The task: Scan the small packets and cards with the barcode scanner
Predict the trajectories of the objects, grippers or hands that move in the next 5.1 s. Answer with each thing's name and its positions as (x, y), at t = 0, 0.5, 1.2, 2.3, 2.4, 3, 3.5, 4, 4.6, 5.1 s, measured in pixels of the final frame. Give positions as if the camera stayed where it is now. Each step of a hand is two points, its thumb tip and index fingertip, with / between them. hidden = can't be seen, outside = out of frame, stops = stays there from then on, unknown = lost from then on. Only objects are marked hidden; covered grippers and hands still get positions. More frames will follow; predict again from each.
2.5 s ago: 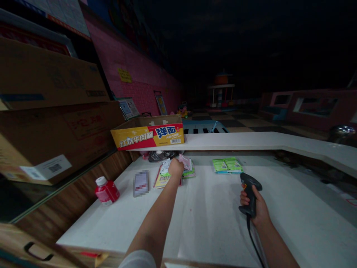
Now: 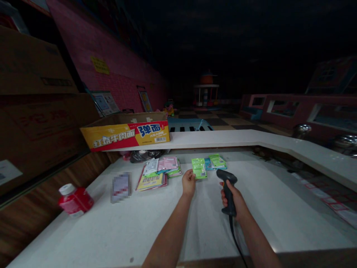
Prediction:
black barcode scanner: (228, 191) (233, 201) (230, 186) (231, 189) (232, 189) (231, 188) (231, 187) (231, 187) (231, 189) (229, 200)
green packet: (199, 168) (199, 169) (200, 168) (159, 161) (159, 161) (159, 163) stops
white packet: hidden hidden hidden (198, 167) (198, 167) (198, 167) (198, 164) (199, 164) (202, 175) (203, 174)
left hand: (197, 172)/(195, 170) (195, 174)/(196, 171) (197, 173)/(195, 172) (156, 163)/(157, 163) unknown
right hand: (225, 180)/(222, 184) (224, 193)/(226, 197) (228, 177)/(223, 181) (230, 182)/(226, 182) (230, 182)/(227, 182) (230, 181)/(227, 182) (230, 179)/(226, 181) (231, 178)/(226, 180) (230, 180)/(226, 183) (219, 194)/(221, 198)

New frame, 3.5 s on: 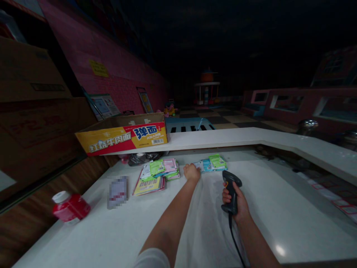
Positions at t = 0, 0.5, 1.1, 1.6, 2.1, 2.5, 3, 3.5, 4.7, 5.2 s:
black barcode scanner: (231, 191) (231, 191) (232, 193) (229, 206) (230, 207) (228, 194) (232, 195) (233, 196) (233, 193) (235, 193)
white packet: (197, 166) (198, 166) (202, 177) (202, 177) (202, 177) (202, 177) (187, 169) (152, 168) (149, 170) (149, 170)
left hand: (199, 169)/(196, 168) (201, 174)/(193, 166) (195, 179)/(193, 175) (195, 179)/(194, 174) (194, 179)/(195, 174) (193, 179)/(196, 173) (182, 177)/(182, 171) (147, 175)/(147, 170) (197, 170)/(198, 165) (215, 161)/(210, 164)
right hand: (231, 182)/(226, 184) (231, 181)/(226, 184) (230, 183)/(226, 186) (218, 200)/(220, 203) (219, 196)/(221, 202) (227, 184)/(223, 188) (231, 186)/(227, 188) (231, 188)/(229, 189) (233, 184)/(228, 187) (238, 183)/(232, 185)

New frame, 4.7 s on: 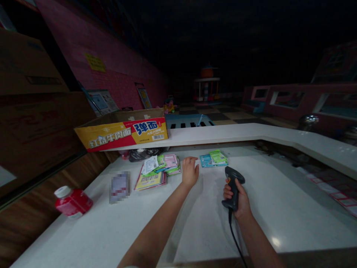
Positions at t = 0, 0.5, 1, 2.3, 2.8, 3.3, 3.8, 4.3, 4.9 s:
black barcode scanner: (233, 187) (235, 187) (235, 187) (227, 194) (232, 186) (234, 187) (234, 187) (234, 187) (235, 184)
green packet: (218, 157) (218, 156) (208, 157) (195, 167) (197, 167) (168, 158) stops
left hand: (197, 165)/(199, 160) (215, 157)/(210, 159) (203, 160)/(202, 161) (191, 172)/(190, 173) (192, 173)/(192, 174) (164, 164)/(164, 164) (160, 161)/(160, 162) (173, 168)/(174, 161) (198, 167)/(199, 162)
right hand: (234, 179)/(228, 181) (238, 178)/(232, 179) (237, 178)/(231, 179) (220, 182)/(220, 188) (234, 178)/(227, 181) (235, 179)/(229, 181) (235, 179)/(229, 181) (236, 178)/(228, 181) (238, 177)/(229, 179)

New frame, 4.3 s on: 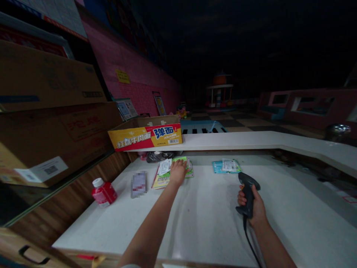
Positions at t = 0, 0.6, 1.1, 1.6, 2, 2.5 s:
black barcode scanner: (248, 194) (249, 191) (254, 191) (253, 191) (247, 192) (248, 206)
white packet: (229, 165) (229, 165) (228, 162) (221, 167) (215, 176) (217, 178)
left hand: (187, 170)/(188, 164) (211, 170)/(212, 167) (232, 165)/(223, 162) (221, 169)/(216, 166) (211, 177)/(210, 175) (212, 177)/(212, 174)
right hand: (250, 185)/(242, 187) (253, 183)/(243, 185) (259, 184)/(250, 185) (259, 184)/(249, 185) (247, 181)/(241, 186) (239, 197)/(239, 202)

